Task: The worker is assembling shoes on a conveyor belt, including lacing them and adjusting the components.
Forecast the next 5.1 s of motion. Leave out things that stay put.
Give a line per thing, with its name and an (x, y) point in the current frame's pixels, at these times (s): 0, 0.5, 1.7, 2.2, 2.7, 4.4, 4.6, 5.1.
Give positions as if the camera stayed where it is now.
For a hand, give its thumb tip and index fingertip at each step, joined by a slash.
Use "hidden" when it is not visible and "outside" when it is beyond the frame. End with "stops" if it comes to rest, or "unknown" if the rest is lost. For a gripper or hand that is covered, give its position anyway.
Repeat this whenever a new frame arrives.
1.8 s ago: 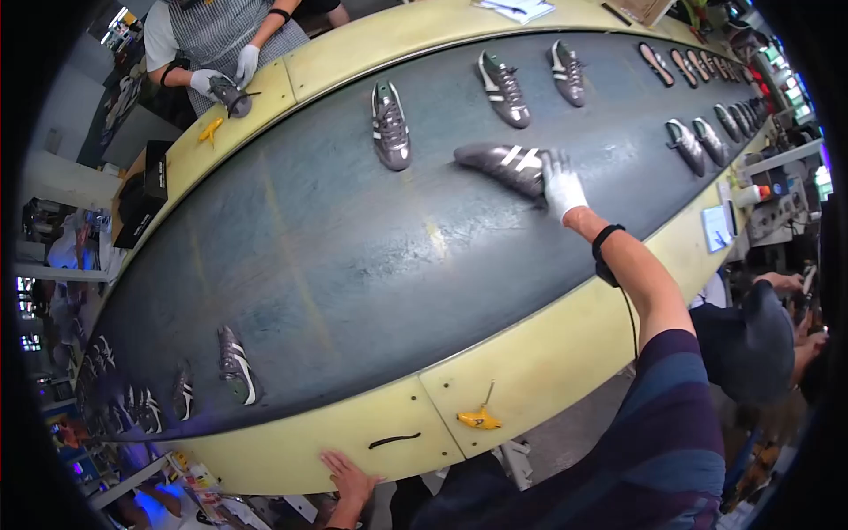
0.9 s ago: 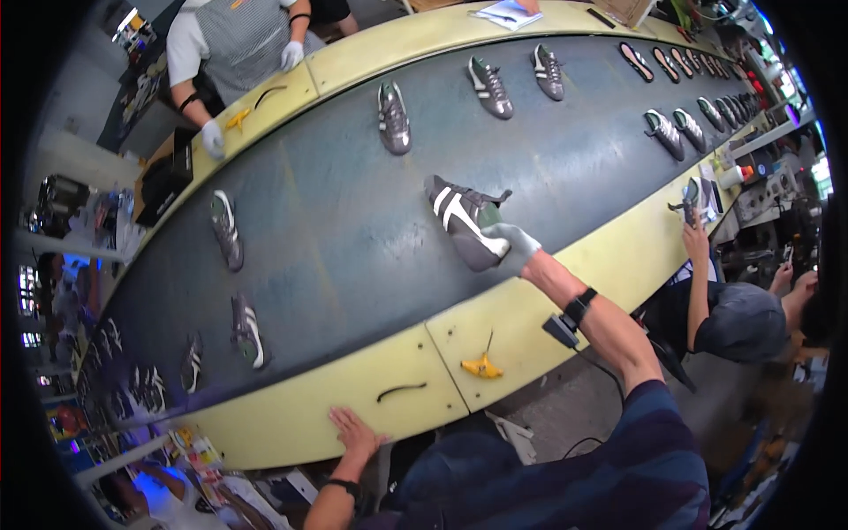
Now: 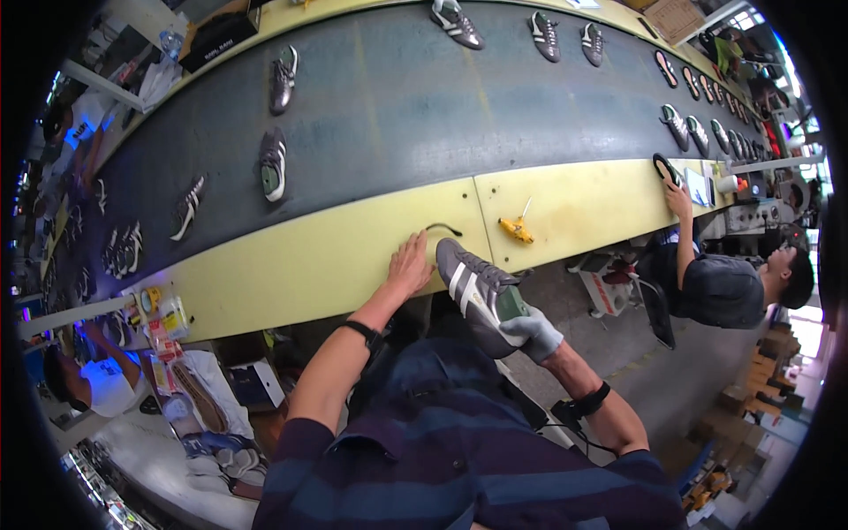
gray sneaker with white stripes: (480, 294) (451, 276) (447, 247) (446, 240) stops
yellow T-handle hook tool: (517, 229) (517, 229) (517, 229) (517, 229) (505, 220) (487, 252) (484, 247) (483, 279)
left hand: (430, 265)/(418, 233) (426, 261)/(427, 241) (458, 284)/(458, 276) (465, 286)/(465, 278) (456, 275)/(449, 307) (471, 282)/(457, 307) (462, 301)/(470, 293) (474, 293)/(466, 302)
right hand: (505, 326)/(493, 301) (453, 329)/(475, 287) (467, 287)/(466, 276) (472, 268)/(477, 277) (505, 228)/(504, 215) (483, 282)/(480, 271) (484, 277)/(480, 266) (484, 283)/(477, 276)

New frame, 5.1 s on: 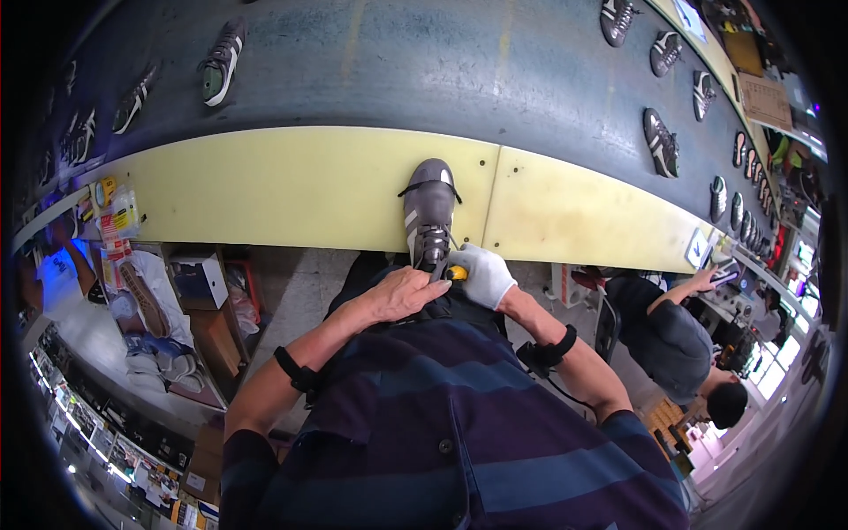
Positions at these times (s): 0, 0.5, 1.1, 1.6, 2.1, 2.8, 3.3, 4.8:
yellow T-handle hook tool: (457, 273) (459, 273) (486, 275) (446, 273) (470, 267) (452, 281) (475, 289) (472, 306)
left hand: (443, 292)/(431, 293) (445, 286)/(421, 295) (437, 291)/(422, 299) (440, 296)/(436, 292) (440, 296)/(434, 295) (445, 292)/(414, 300) (443, 304)/(426, 307) (448, 304)/(446, 297)
right hand: (456, 275)/(452, 265) (453, 279)/(450, 266) (472, 306)/(476, 293) (452, 271)/(445, 261) (461, 301)/(461, 285) (461, 281)/(455, 272) (462, 317)/(457, 306) (463, 314)/(456, 302)

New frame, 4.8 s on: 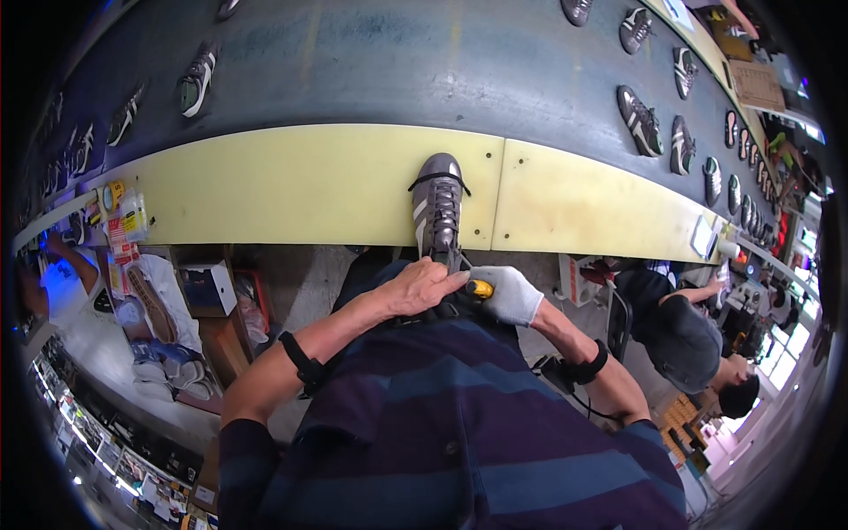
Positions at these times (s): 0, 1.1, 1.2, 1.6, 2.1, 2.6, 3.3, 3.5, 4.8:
gray sneaker with white stripes: (437, 212) (446, 212) (447, 212) (451, 214) (455, 212) (470, 193) (449, 207) (445, 210) (460, 219)
yellow T-handle hook tool: (481, 288) (457, 282) (456, 284) (473, 280) (470, 285) (504, 221) (528, 212) stops
left hand: (457, 286)/(455, 281) (467, 311)/(435, 320) (467, 308)/(435, 319) (468, 299)/(434, 318) (470, 293)/(436, 312) (487, 266)/(456, 285) (427, 247)/(420, 233) (457, 252)/(442, 230) (441, 228)/(429, 233)
right hand: (472, 297)/(465, 286) (463, 282)/(456, 273) (465, 283)/(457, 274) (474, 288)/(457, 275) (479, 289)/(463, 281) (502, 231)/(495, 219) (440, 217)/(436, 235) (448, 213)/(455, 212) (472, 226)/(467, 223)

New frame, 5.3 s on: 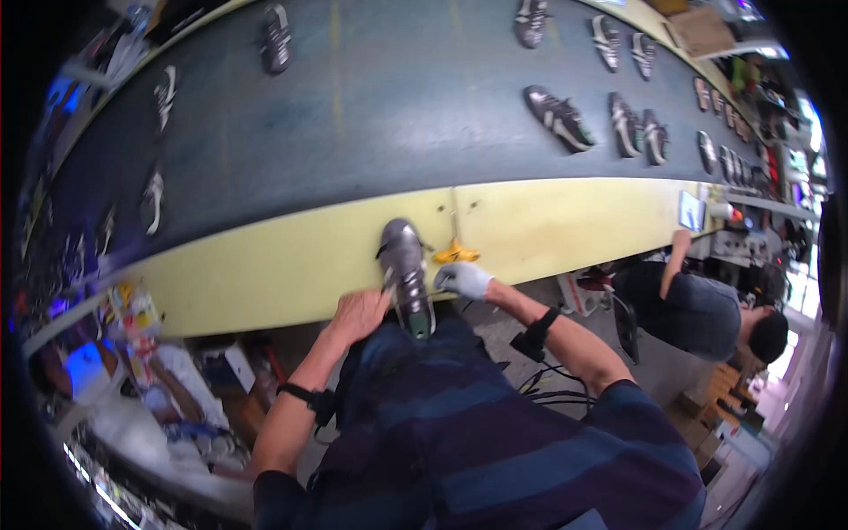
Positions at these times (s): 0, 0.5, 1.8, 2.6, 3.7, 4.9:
gray sneaker with white stripes: (405, 276) (414, 272) (417, 277) (416, 288) (301, 117) (301, 117)
gray sneaker with white stripes: (559, 118) (559, 118) (559, 118) (559, 118) (559, 118) (489, 310)
black elastic strap: (403, 240) (403, 240) (403, 240) (403, 240) (403, 240) (440, 250)
left hand: (387, 293)/(379, 306) (405, 294)/(403, 306) (397, 303)/(402, 304) (414, 332)/(406, 332) (341, 258)/(324, 246) (431, 259)/(426, 253)
right hand: (442, 286)/(438, 286) (434, 287)/(429, 294) (424, 326)/(439, 289) (458, 333)/(437, 309) (571, 183)/(574, 172) (493, 338)/(495, 316)

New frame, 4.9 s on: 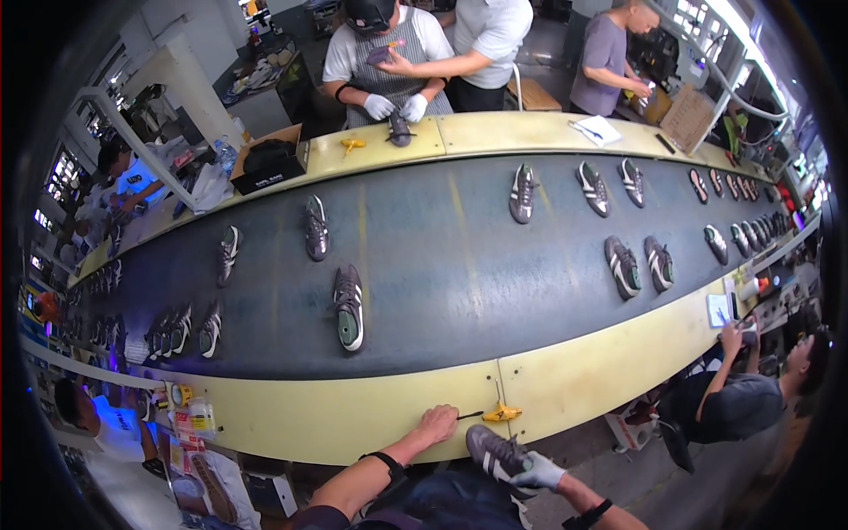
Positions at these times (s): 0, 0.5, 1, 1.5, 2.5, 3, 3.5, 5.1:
gray sneaker with white stripes: (501, 458) (469, 432) (469, 426) (471, 420) (480, 419) (483, 424) (491, 413) (491, 406)
black elastic strap: (466, 416) (469, 409) (476, 400) stops
left hand: (453, 422)/(450, 418) (458, 441)/(455, 420) (478, 444)/(460, 431) (478, 442)/(468, 430) (480, 429)/(474, 426) (474, 437)/(474, 436) (496, 445)/(501, 433) (498, 431)/(485, 462)
right hand: (509, 482)/(514, 465) (459, 467)/(483, 458) (476, 457)/(488, 445) (479, 440)/(486, 432) (479, 435)/(481, 427) (482, 438)/(484, 433) (500, 428)/(503, 440) (497, 451)/(488, 442)

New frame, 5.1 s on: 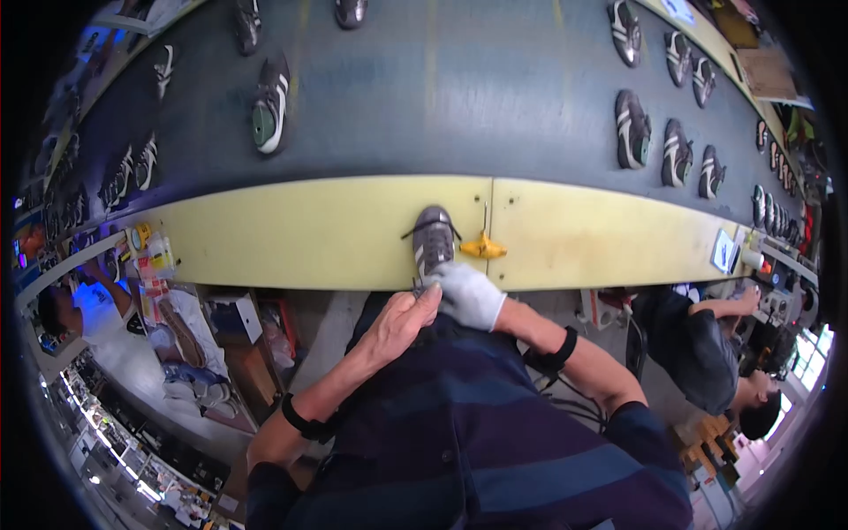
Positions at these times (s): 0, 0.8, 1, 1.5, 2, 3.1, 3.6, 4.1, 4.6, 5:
gray sneaker with white stripes: (433, 252) (441, 257) (442, 261) (444, 255) (447, 260) (451, 256) (456, 259) (454, 263) (407, 289) (378, 178)
left hand: (434, 287)/(413, 322) (450, 273)/(446, 281) (444, 273)/(446, 278) (442, 270)/(438, 263) (410, 243)/(424, 265) (453, 282)/(443, 284) (451, 290)/(448, 291) (441, 301)/(423, 290) (400, 321)/(381, 289) (366, 199)/(347, 179)
right hand: (435, 303)/(428, 289) (446, 252)/(444, 243) (457, 282)/(459, 280) (449, 259)/(444, 255) (468, 279)/(469, 274) (460, 281)/(449, 276) (455, 288)/(460, 280) (479, 281)/(480, 280) (414, 325)/(411, 319) (484, 271)/(478, 268)

